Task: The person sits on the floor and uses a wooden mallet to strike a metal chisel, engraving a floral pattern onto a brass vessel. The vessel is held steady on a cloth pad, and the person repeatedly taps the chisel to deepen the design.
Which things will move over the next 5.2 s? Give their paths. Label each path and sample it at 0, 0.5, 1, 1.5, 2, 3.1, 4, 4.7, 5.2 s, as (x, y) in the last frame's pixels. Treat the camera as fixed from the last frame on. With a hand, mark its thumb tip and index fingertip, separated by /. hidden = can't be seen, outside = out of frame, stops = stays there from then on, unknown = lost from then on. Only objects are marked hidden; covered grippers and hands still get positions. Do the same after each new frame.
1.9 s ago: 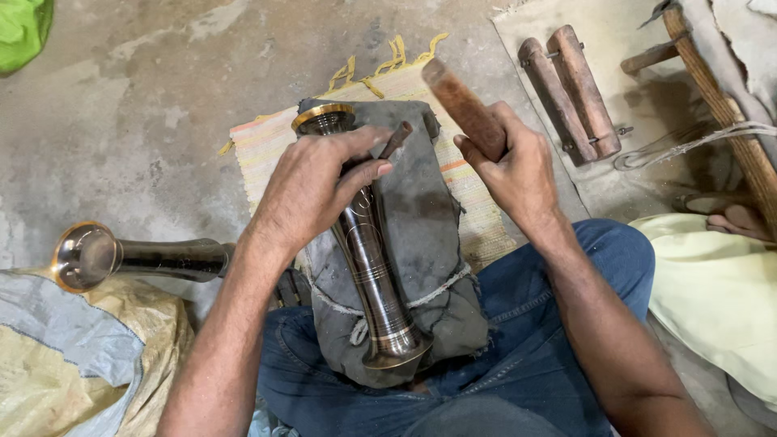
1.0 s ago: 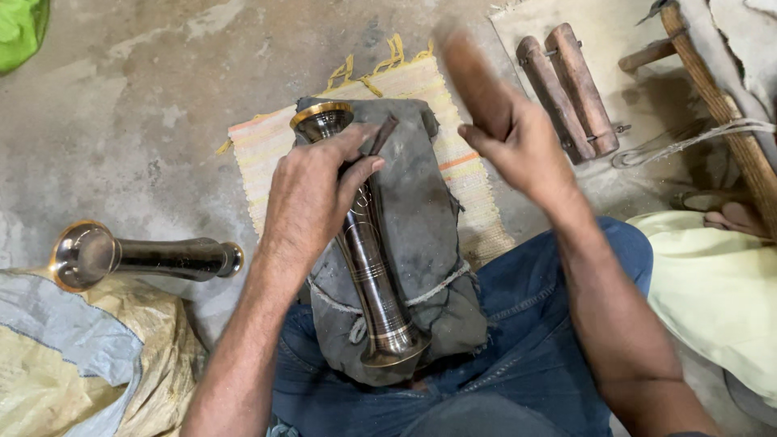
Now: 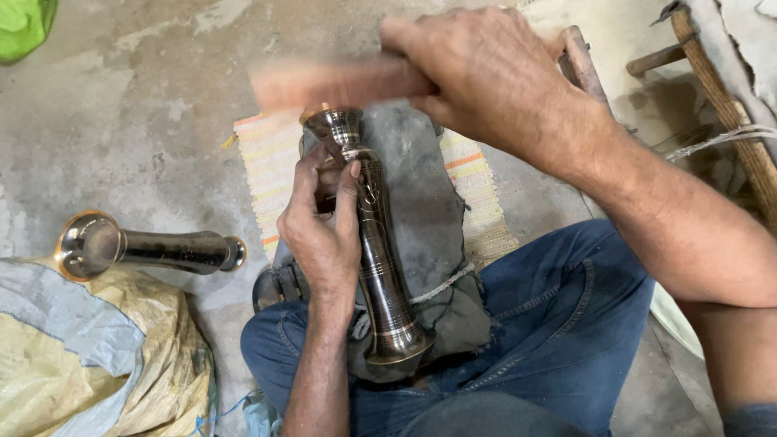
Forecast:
wooden mallet stick: (407, 76) (432, 121) (430, 157) (398, 127) (366, 145) (356, 121) (481, 190) (481, 183) (382, 129)
small metal chisel: (336, 158) (329, 178) (322, 198) (316, 216) (316, 225) (319, 237) (368, 220) (364, 222) (324, 221)
left hand: (353, 170)/(326, 146) (352, 203)/(324, 191) (367, 215)/(360, 209) (328, 208)/(301, 213) (325, 222)/(307, 199) (330, 230)/(305, 221) (371, 248)/(382, 206) (369, 245)/(375, 205) (338, 222)/(314, 194)
right hand: (416, 89)/(410, 57) (413, 118)/(405, 104) (421, 139)/(418, 133) (392, 151)/(405, 107) (347, 196)/(370, 119) (340, 120)/(309, 111) (469, 199)/(483, 176) (468, 183)/(481, 168) (373, 132)/(348, 112)

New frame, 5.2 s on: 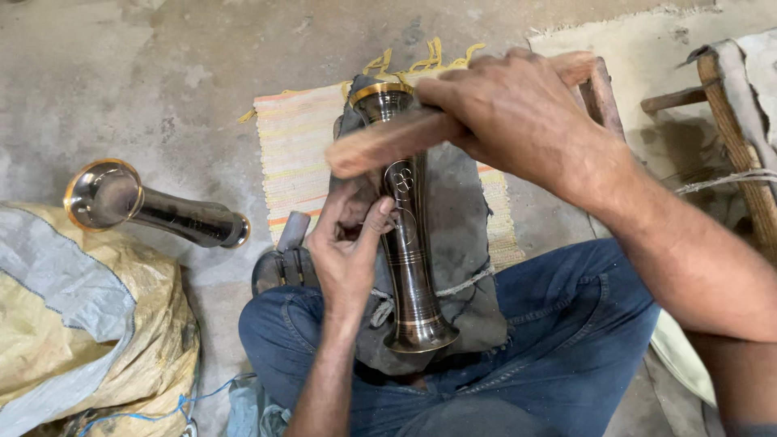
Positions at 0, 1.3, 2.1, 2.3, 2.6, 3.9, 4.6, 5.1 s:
wooden mallet stick: (455, 115) (487, 171) (498, 108) (481, 107) (481, 107) (512, 170) (499, 170) (523, 149)
small metal chisel: (370, 200) (371, 196) (379, 193) (386, 182) (397, 174) (453, 182) (434, 166) (445, 163)
left hand: (386, 202)/(363, 172) (387, 197)/(362, 193) (395, 190)/(373, 193) (402, 188)/(379, 187) (412, 186)/(390, 161) (450, 202)/(449, 169) (432, 195)/(427, 152) (436, 189)/(440, 151)
right hand: (444, 118)/(428, 94) (490, 191)/(492, 151) (488, 98)/(474, 71) (489, 109)/(481, 75) (487, 122)/(496, 89) (488, 176)/(498, 172) (474, 174)/(488, 171) (494, 163)/(515, 143)

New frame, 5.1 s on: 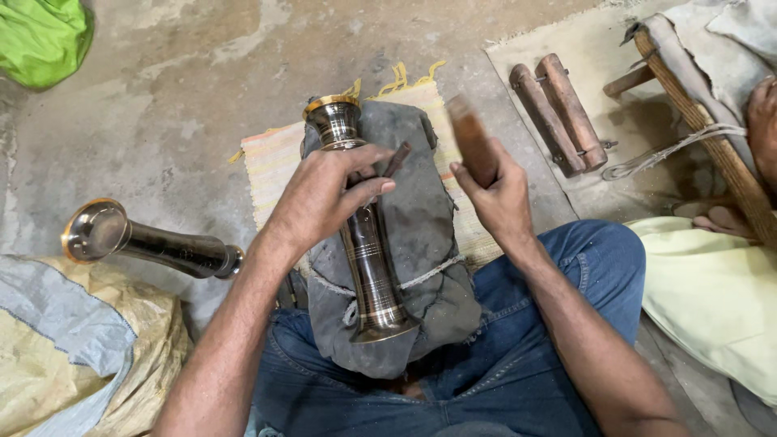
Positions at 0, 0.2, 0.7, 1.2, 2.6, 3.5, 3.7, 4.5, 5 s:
wooden mallet stick: (477, 152) (464, 177) (472, 129) (428, 112) (374, 325) (392, 115) (402, 108) (425, 126) (472, 204)
small metal chisel: (392, 168) (395, 181) (383, 167) (340, 184) (318, 201) (327, 196) (329, 195) (361, 183) (392, 208)
left hand: (387, 192)/(387, 158) (396, 197)/(398, 168) (384, 188)/(376, 153) (353, 190)/(329, 170) (332, 204)/(317, 191) (341, 200)/(317, 186) (342, 201)/(321, 186) (367, 202)/(354, 172) (391, 228)/(399, 196)
right hand: (452, 168)/(469, 148) (459, 187)/(472, 167) (459, 169)/(468, 141) (430, 116)/(416, 91) (397, 337)/(365, 309) (388, 119)/(373, 96) (398, 108)/(386, 91) (441, 148)/(443, 129) (454, 209)/(471, 199)

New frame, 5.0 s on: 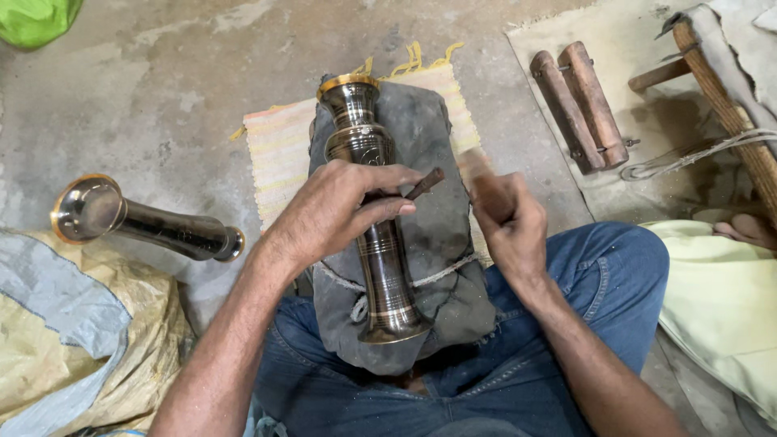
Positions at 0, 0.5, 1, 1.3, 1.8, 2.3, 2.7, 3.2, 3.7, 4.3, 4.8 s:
wooden mallet stick: (492, 194) (510, 202) (480, 166) (529, 119) (490, 192) (441, 107) (391, 81) (379, 88) (402, 113) (472, 156) (480, 180)
small metal chisel: (414, 193) (419, 211) (381, 169) (393, 176) (400, 193) (361, 167) (331, 184) (329, 197) (310, 180) (381, 170) (392, 186)
left hand: (412, 213)/(422, 181) (407, 230)/(419, 204) (385, 190)/(380, 154) (394, 199)/(394, 160) (395, 213)/(408, 181) (367, 190)/(350, 157) (344, 189)/(328, 173) (343, 200)/(327, 195) (322, 185)/(308, 171) (382, 196)/(387, 162) (388, 207)/(400, 174)
right hand: (472, 198)/(491, 188) (488, 206)/(504, 201) (476, 183)/(488, 155) (484, 151)/(508, 124) (487, 185)/(498, 181) (448, 115)/(456, 97) (388, 87)/(376, 67) (361, 88)/(342, 69) (419, 126)/(416, 89) (475, 176)/(481, 146) (488, 176)/(494, 164)

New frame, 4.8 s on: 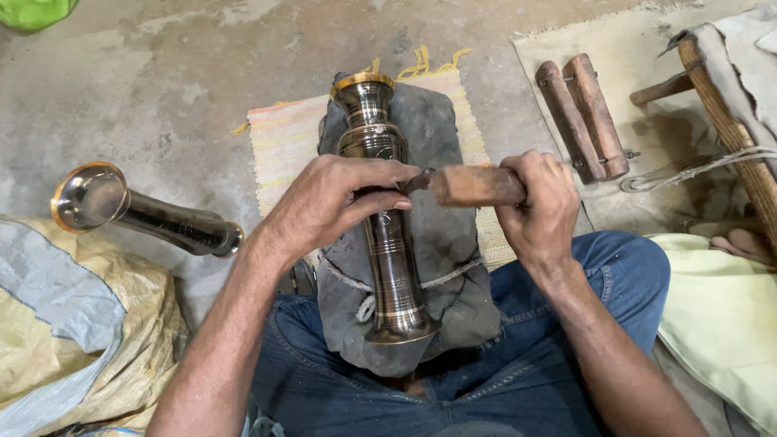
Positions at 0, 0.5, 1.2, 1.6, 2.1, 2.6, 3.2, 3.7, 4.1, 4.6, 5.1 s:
wooden mallet stick: (492, 186) (481, 85) (422, 74) (400, 71) (366, 120) (395, 349) (393, 40) (384, 72) (431, 82) (458, 89) (475, 146)
small metal chisel: (408, 187) (389, 161) (350, 170) (342, 185) (327, 206) (323, 184) (332, 180) (341, 177) (353, 182) (378, 159) (410, 176)
left hand: (403, 208)/(416, 176) (392, 181)/(389, 145) (364, 170)/(351, 152) (353, 180)/(344, 178) (326, 199)/(313, 201) (339, 184)/(322, 172) (348, 178)/(329, 189) (360, 179)/(336, 173) (363, 178)/(341, 168) (390, 176)/(374, 147) (413, 199)/(410, 167)
right hand: (499, 182)/(507, 171) (473, 121)/(496, 94) (431, 85)/(400, 61) (395, 79)/(367, 66) (359, 102)/(356, 103) (418, 346)/(386, 326) (384, 49)/(386, 32) (393, 77)/(382, 55) (419, 83)/(410, 59) (473, 118)/(474, 92) (485, 152)/(498, 138)

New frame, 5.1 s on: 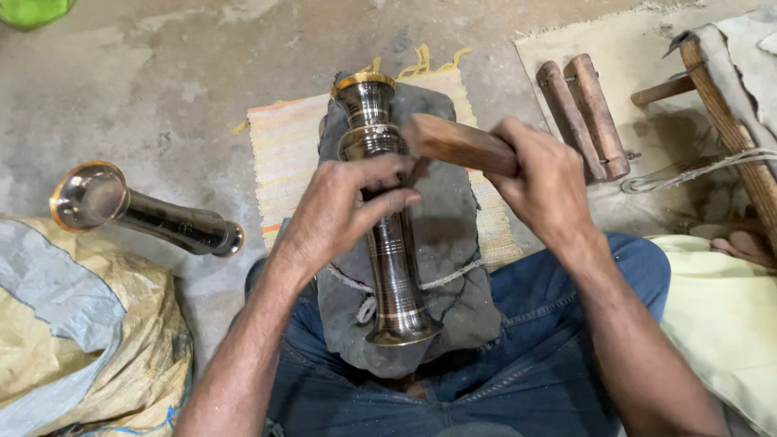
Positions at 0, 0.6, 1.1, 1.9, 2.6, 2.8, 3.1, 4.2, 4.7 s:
wooden mallet stick: (476, 149) (493, 207) (513, 177) (506, 83) (522, 77) (517, 78) (482, 107) (417, 22) (423, 58)
small metal chisel: (412, 180) (421, 204) (360, 116) (407, 97) (405, 100) (401, 104) (399, 107) (341, 143) (348, 150)
left hand: (415, 203)/(411, 171) (421, 224)/(433, 193) (373, 138)/(361, 100) (406, 124)/(411, 88) (410, 125)/(415, 84) (403, 129)/(404, 89) (394, 135)/(399, 101) (357, 150)/(340, 129) (362, 153)/(342, 133)
right hand: (486, 156)/(499, 142) (497, 199)/(508, 193) (483, 198)/(509, 185) (484, 115)/(514, 103) (492, 130)/(516, 107) (489, 130)/(513, 106) (491, 128)/(509, 107) (412, 32)/(403, 18) (406, 61)/(402, 37)

